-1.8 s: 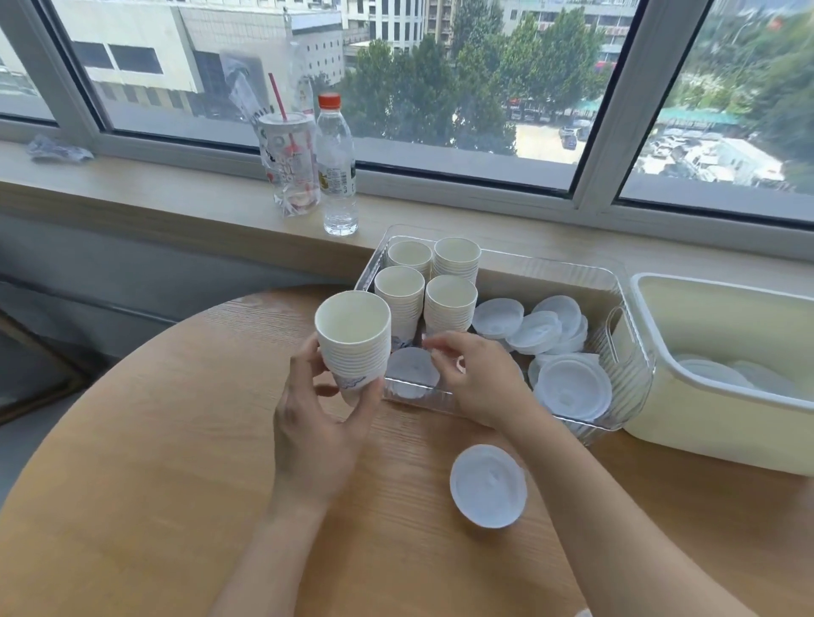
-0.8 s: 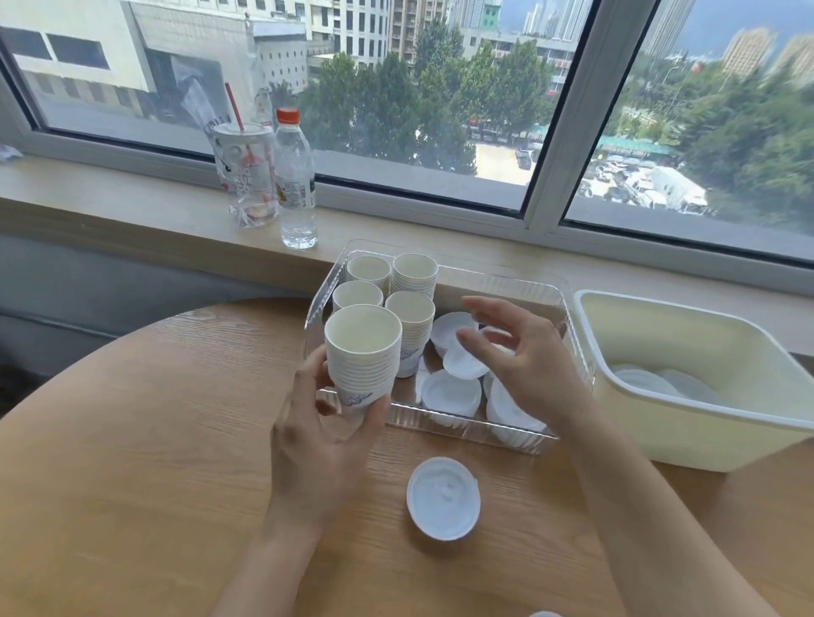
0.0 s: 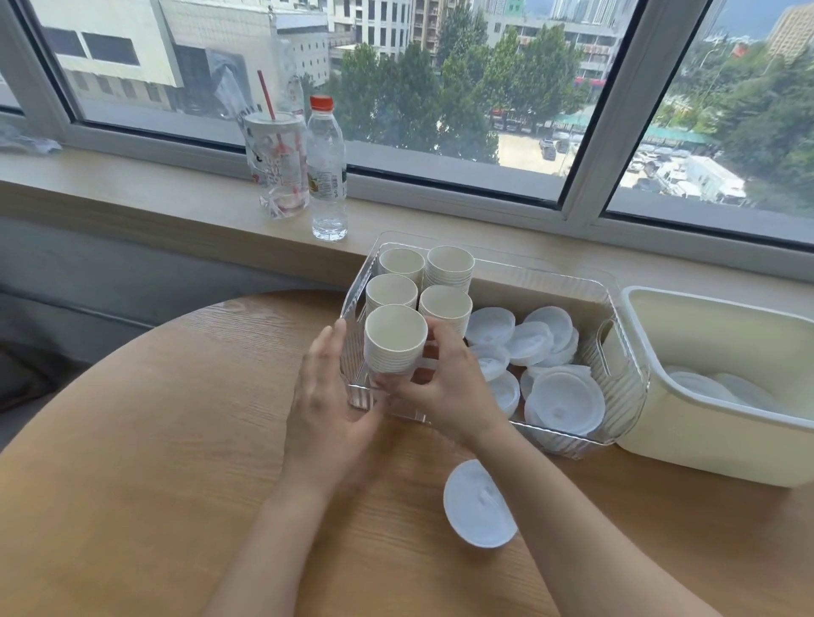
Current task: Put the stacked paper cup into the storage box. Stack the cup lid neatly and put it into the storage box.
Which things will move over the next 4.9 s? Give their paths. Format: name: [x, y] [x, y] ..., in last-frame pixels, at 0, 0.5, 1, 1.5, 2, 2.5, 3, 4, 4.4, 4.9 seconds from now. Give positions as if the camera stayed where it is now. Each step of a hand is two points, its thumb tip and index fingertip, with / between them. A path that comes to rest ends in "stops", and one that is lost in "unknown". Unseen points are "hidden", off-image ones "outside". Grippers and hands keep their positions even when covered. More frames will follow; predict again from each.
stack of white paper cups: [393, 350] [373, 343] stops
white plastic cup lid: [481, 504] [481, 504] [481, 504] [481, 504] [501, 535] outside [584, 566] [459, 455] [461, 455] [472, 465]
left hand: [389, 395]/[338, 326] [381, 391]/[331, 321] [390, 402]/[336, 335] [501, 535]/[459, 428] [519, 588]/[495, 474] outside outside/[577, 509] [482, 501]/[443, 408] [481, 502]/[448, 413] [495, 511]/[472, 426]
right hand: [378, 375]/[408, 323] [376, 369]/[396, 339] [402, 378]/[421, 336] [511, 473]/[508, 434] [575, 585]/[570, 543] outside outside/[662, 556] [492, 494]/[486, 489] [494, 495]/[486, 484] [503, 499]/[491, 497]

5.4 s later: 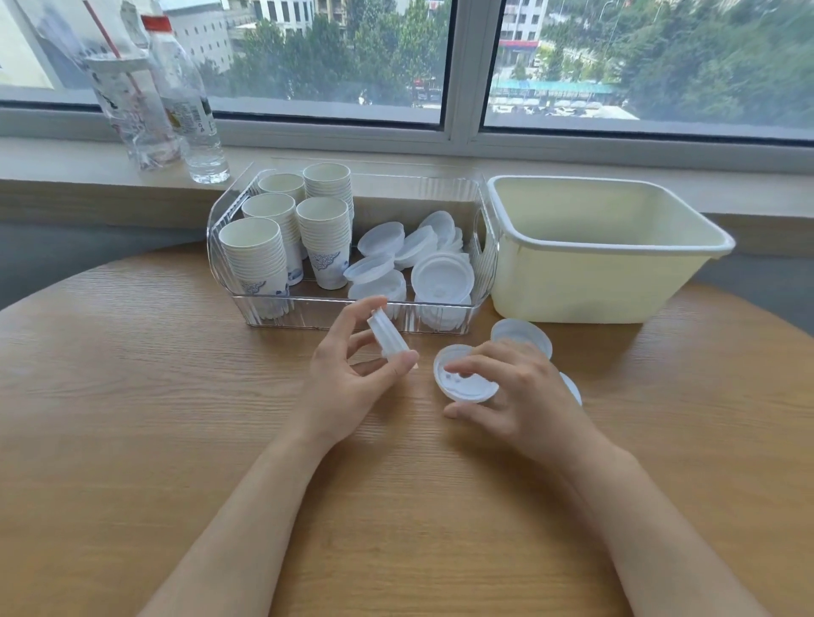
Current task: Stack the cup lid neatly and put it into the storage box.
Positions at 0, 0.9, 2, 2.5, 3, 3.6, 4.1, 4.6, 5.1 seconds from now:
white plastic cup lid: [389, 337] [409, 358] [416, 362] [414, 364] [409, 370] [426, 380] [428, 384] [438, 385] [441, 383]
white plastic cup lid: [464, 374] [416, 356] hidden hidden hidden hidden hidden hidden hidden
white plastic cup lid: [521, 340] [521, 340] [515, 340] [432, 358] hidden hidden hidden hidden hidden
white plastic cup lid: [568, 389] [568, 389] [568, 389] [568, 389] [568, 389] [568, 389] [568, 389] [568, 389] [533, 371]
left hand: [415, 356]/[390, 299] [432, 387]/[405, 313] [449, 390]/[423, 316] [442, 394]/[415, 319] [442, 398]/[419, 327] [460, 416]/[442, 334] [462, 422]/[445, 334] [469, 421]/[455, 339] [473, 417]/[458, 339]
right hand: [445, 409]/[451, 375] [442, 390]/[444, 390] [501, 363]/[495, 360] [447, 383]/[451, 358] [449, 379]/[435, 376] [446, 399]/[446, 333] [449, 401]/[445, 337] [486, 409]/[485, 340] [510, 391]/[508, 334]

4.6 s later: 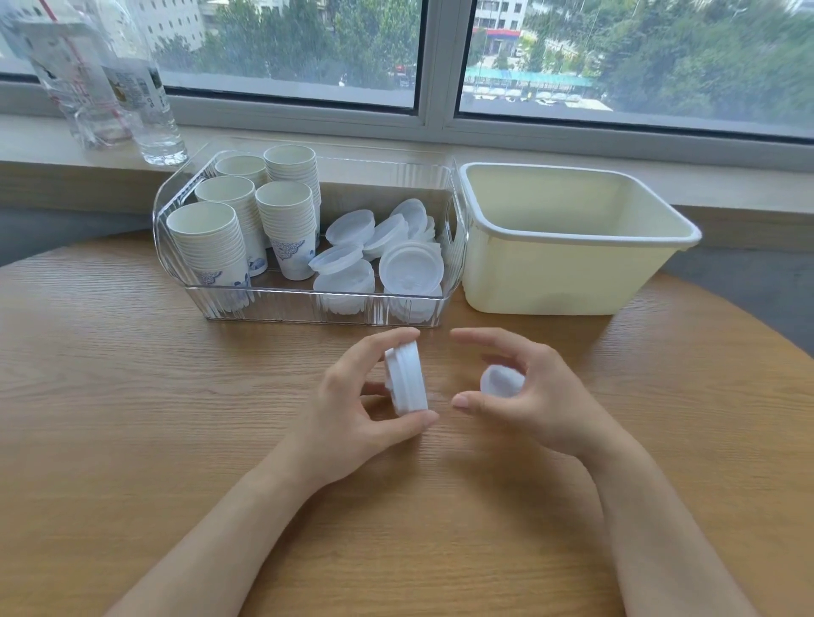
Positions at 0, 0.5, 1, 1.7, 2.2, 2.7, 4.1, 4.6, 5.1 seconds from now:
white plastic cup lid: [401, 379] [404, 377] [391, 375] [382, 365] [386, 371] [388, 371] [320, 322] [321, 324] [315, 322]
white plastic cup lid: [504, 383] [518, 367] [449, 342] [399, 343] [405, 351] [406, 350] hidden hidden hidden
white plastic cup lid: [411, 267] [411, 267] [411, 267] [411, 267] [411, 267] [411, 267] [411, 267] [397, 264] [386, 280]
left hand: [434, 416]/[420, 332] [439, 412]/[423, 331] [428, 409]/[401, 329] [414, 395]/[390, 318] [416, 406]/[404, 325] [422, 411]/[403, 331] [365, 346]/[325, 276] [365, 345]/[326, 276] [358, 343]/[317, 273]
right hand: [452, 404]/[453, 332] [477, 384]/[477, 326] [450, 344]/[454, 305] [418, 384]/[424, 337] [419, 398]/[419, 333] [421, 395]/[417, 329] [360, 299]/[376, 280] [385, 273]/[388, 236] [404, 262]/[387, 243]

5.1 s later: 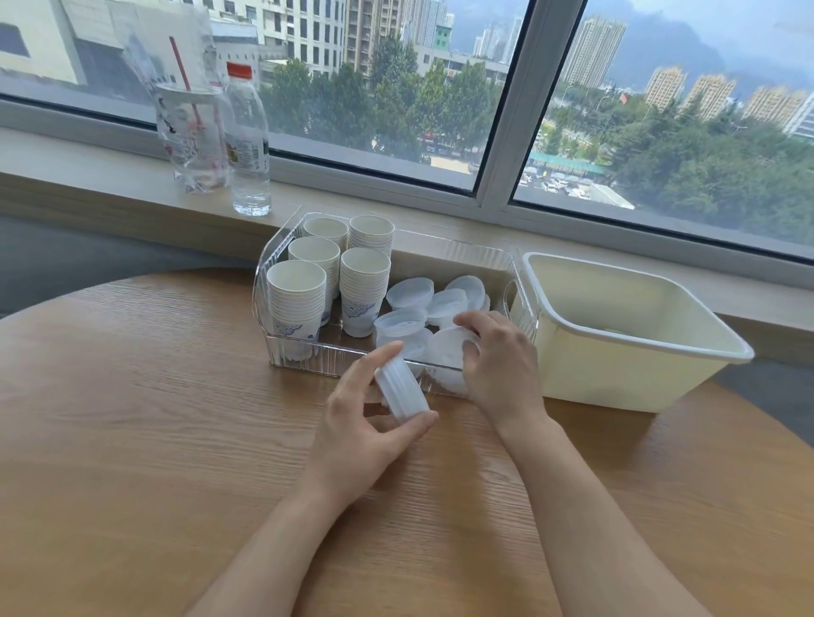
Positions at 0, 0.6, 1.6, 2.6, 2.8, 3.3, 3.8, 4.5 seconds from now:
white plastic cup lid: [396, 391] [423, 420] [434, 428] [425, 433] [427, 431] stops
white plastic cup lid: [450, 352] [479, 422] [458, 424] [453, 429] [456, 424] hidden hidden hidden
left hand: [434, 417]/[403, 345] [462, 461]/[443, 370] [474, 476]/[454, 377] [467, 468]/[450, 388] [471, 469]/[450, 388] [471, 485]/[463, 384] [472, 486]/[465, 385] [469, 479]/[462, 381]
right hand: [473, 339]/[458, 319] [488, 409]/[497, 398] [455, 452]/[464, 384] [449, 456]/[452, 391] [456, 450]/[461, 384] [456, 461]/[455, 392] [459, 454]/[463, 387] [454, 467]/[458, 389]

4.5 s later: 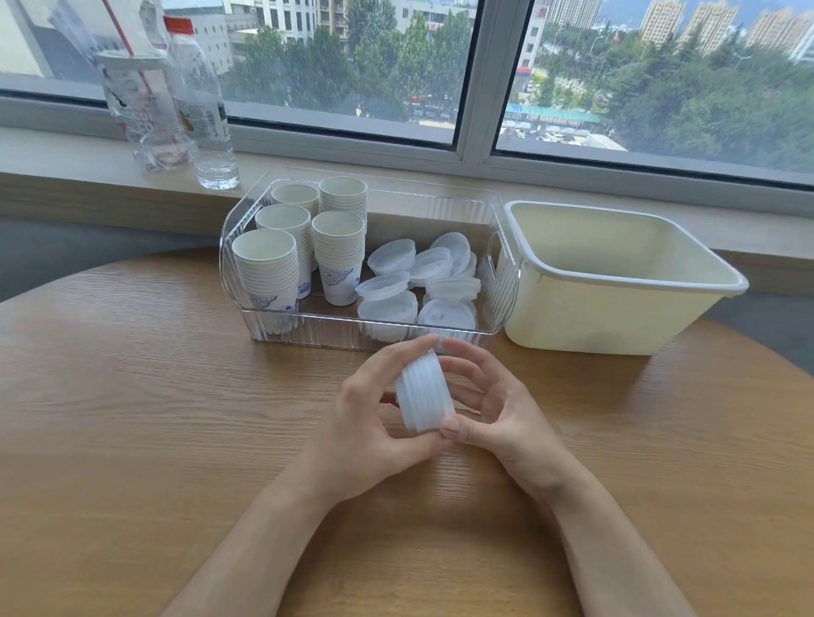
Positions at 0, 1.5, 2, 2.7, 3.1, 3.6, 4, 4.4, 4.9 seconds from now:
white plastic cup lid: [412, 394] [332, 346] [334, 346] [345, 345] [345, 344] [335, 350] stops
white plastic cup lid: [382, 285] [383, 290] [380, 301] [376, 322] [369, 328] hidden hidden hidden hidden
white plastic cup lid: [387, 310] [387, 310] [387, 310] [387, 310] [387, 310] [387, 310] [387, 310] [389, 308] [390, 287]
left hand: [453, 433]/[439, 336] [376, 360]/[332, 296] [379, 364]/[336, 300] [385, 368]/[343, 295] stops
right hand: [434, 422]/[440, 346] [394, 292]/[393, 293] [405, 295]/[405, 288] [386, 312]/[372, 307] [373, 336]/[360, 299] [395, 291]/[387, 279] [415, 306]/[416, 329] [414, 295]/[413, 280] [421, 281]/[416, 274]

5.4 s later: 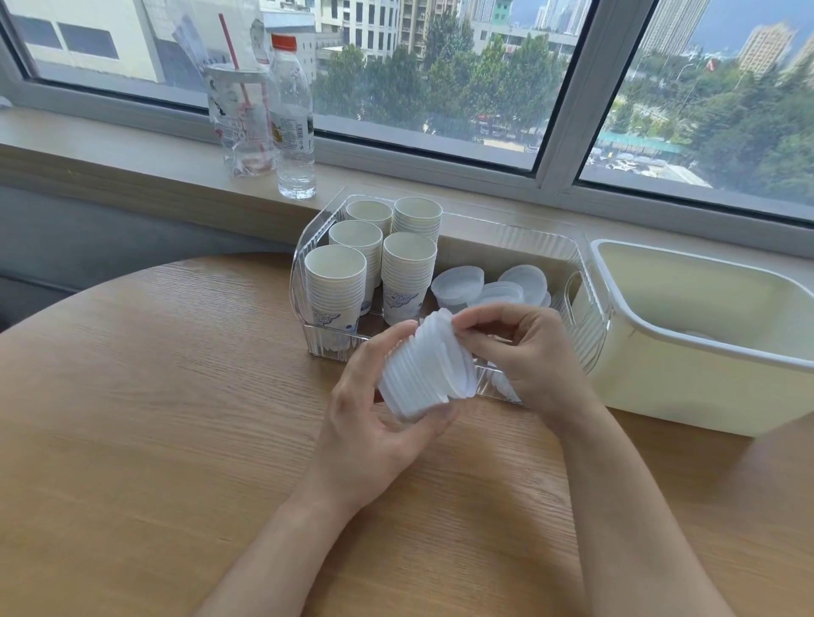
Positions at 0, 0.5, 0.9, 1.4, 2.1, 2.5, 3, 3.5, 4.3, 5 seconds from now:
white plastic cup lid: [406, 385] [404, 384] [399, 384] [401, 387] [281, 386] [250, 373] [273, 362] stops
white plastic cup lid: [450, 352] [429, 366] hidden hidden hidden hidden hidden hidden hidden hidden
white plastic cup lid: [444, 349] [444, 349] [444, 349] [444, 349] [444, 349] [444, 349] [444, 349] [444, 345] [434, 320] [436, 317]
left hand: [452, 405]/[410, 329] [452, 403]/[411, 324] [448, 403]/[413, 327] [454, 405]/[417, 324] [300, 425]/[270, 336] [244, 424]/[226, 331] [299, 379]/[305, 310] [404, 330]/[427, 304] [419, 324]/[408, 288] [460, 340]/[421, 280]
right hand: [458, 335]/[456, 324] [437, 345]/[429, 337] [432, 390]/[415, 326] [430, 397]/[413, 328] [276, 423]/[319, 344] [239, 405]/[289, 336] [358, 361]/[366, 328] [453, 333]/[442, 311] [460, 324]/[448, 317] [442, 328]/[434, 284]

